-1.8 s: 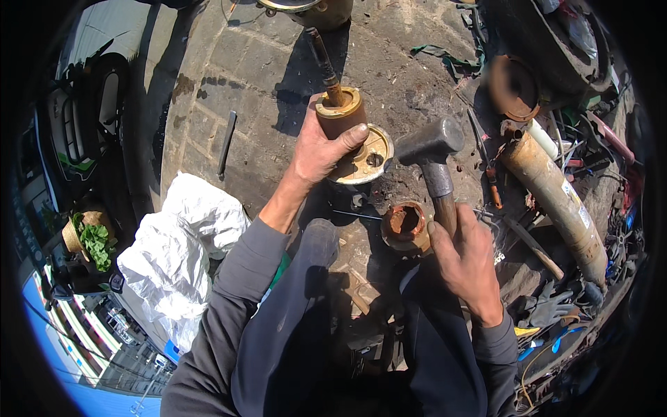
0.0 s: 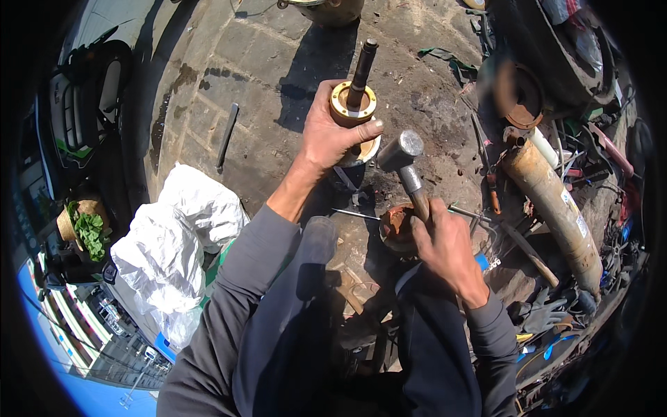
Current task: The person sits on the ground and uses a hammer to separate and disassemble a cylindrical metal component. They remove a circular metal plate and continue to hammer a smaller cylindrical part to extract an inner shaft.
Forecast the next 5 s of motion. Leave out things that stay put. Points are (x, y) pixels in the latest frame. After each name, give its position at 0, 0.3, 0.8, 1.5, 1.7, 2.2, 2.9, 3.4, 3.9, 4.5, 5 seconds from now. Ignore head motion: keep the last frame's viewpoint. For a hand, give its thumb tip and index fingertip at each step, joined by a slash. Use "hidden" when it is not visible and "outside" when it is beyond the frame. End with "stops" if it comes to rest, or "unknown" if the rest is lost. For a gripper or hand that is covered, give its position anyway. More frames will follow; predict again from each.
rusty motor rotor with shaft: (352, 108) (342, 103) (337, 100) (349, 105) (348, 96) (345, 95) (343, 108) (350, 109) (311, 115) (281, 135) (285, 139)
round metal end plate with holes: (357, 147) (363, 139) (367, 137) (372, 143) (366, 128) (363, 125) (368, 148) (368, 151) (357, 174) stops
steel hammer with wooden handle: (407, 173) (461, 175) (444, 163) (512, 198) (417, 169) (409, 170) (444, 142) (423, 151) (473, 159) (472, 183) (472, 183)
left hand: (378, 119)/(355, 92) (373, 109)/(348, 91) (359, 102)/(349, 92) (373, 112)/(350, 88) (376, 107)/(347, 78) (372, 103)/(340, 77) (357, 116)/(356, 90) (355, 127)/(360, 83) (318, 120)/(319, 95) (301, 139)/(277, 133) (292, 145)/(273, 128)
right hand: (422, 223)/(436, 213) (437, 226)/(451, 213) (433, 218)/(445, 206) (461, 247)/(476, 217) (433, 220)/(439, 205) (425, 214)/(437, 205) (446, 195)/(461, 189) (440, 196)/(455, 189) (466, 193)/(470, 199) (409, 183)/(419, 171) (384, 168)/(392, 161)

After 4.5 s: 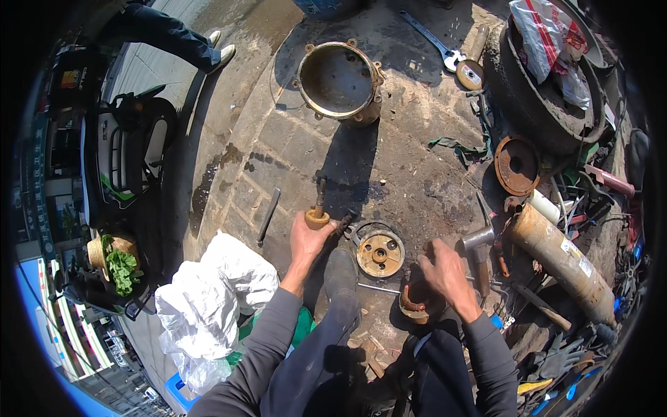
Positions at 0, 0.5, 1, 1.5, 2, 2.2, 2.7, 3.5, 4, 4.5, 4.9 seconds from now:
round metal end plate with holes: (379, 254) (381, 253) (325, 88) (330, 73) (338, 82) stops
rusty motor stator with copper windings: (419, 299) (419, 299) (419, 299) (419, 299) (419, 299) (419, 299) (426, 299) (417, 285) (417, 258) (413, 261) (398, 267)
left hand: (334, 224)/(313, 217) (326, 228)/(310, 212) (325, 211)/(310, 200) (321, 208)/(307, 197) (323, 207)/(309, 195) (330, 209)/(319, 197) (413, 305)/(416, 289) (407, 280)/(407, 281) (391, 252)/(401, 242) (374, 248)/(391, 239) (374, 249)/(395, 242)
right hand: (424, 259)/(432, 249) (404, 248)/(410, 241) (366, 73)/(377, 66) (370, 58)/(373, 48) (383, 75)/(391, 63) (438, 190)/(447, 179) (450, 302)/(459, 293) (454, 295)/(457, 289) (456, 284)/(460, 271) (473, 279)/(476, 267) (454, 283)/(456, 271)

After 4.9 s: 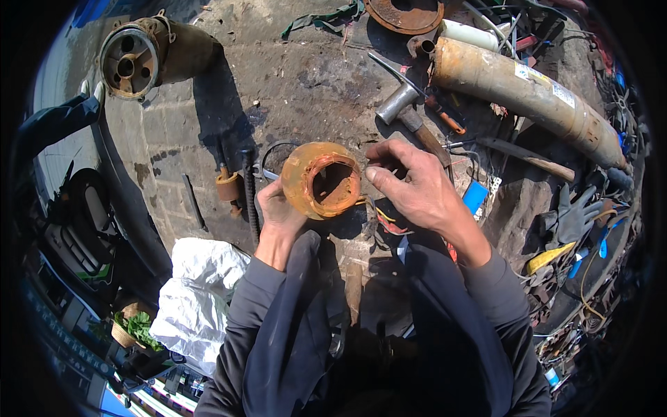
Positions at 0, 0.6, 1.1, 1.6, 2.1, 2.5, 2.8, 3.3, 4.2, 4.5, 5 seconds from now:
rusty motor stator with copper windings: (321, 180) (320, 188) (320, 187) (319, 187) (318, 190) (319, 191) (324, 183) (334, 159) (332, 150) (336, 159) (336, 160)
left hand: (281, 177)/(303, 156) (280, 166)/(312, 152) (284, 166)/(315, 154) (284, 165)/(318, 153) (286, 169)/(322, 157) (287, 167)/(322, 156) (288, 164)/(314, 152) (309, 152)/(308, 164) (334, 181)/(329, 166) (342, 196)/(341, 182) (329, 190)/(328, 177)
right hand: (375, 174)/(377, 156) (356, 201)/(365, 187) (355, 198)/(363, 186) (353, 201)/(362, 186) (349, 206)/(357, 188) (350, 205)/(359, 188) (361, 191)/(366, 181) (367, 158)/(361, 140) (358, 158)/(364, 135) (359, 169)/(366, 140) (364, 171)/(369, 141)

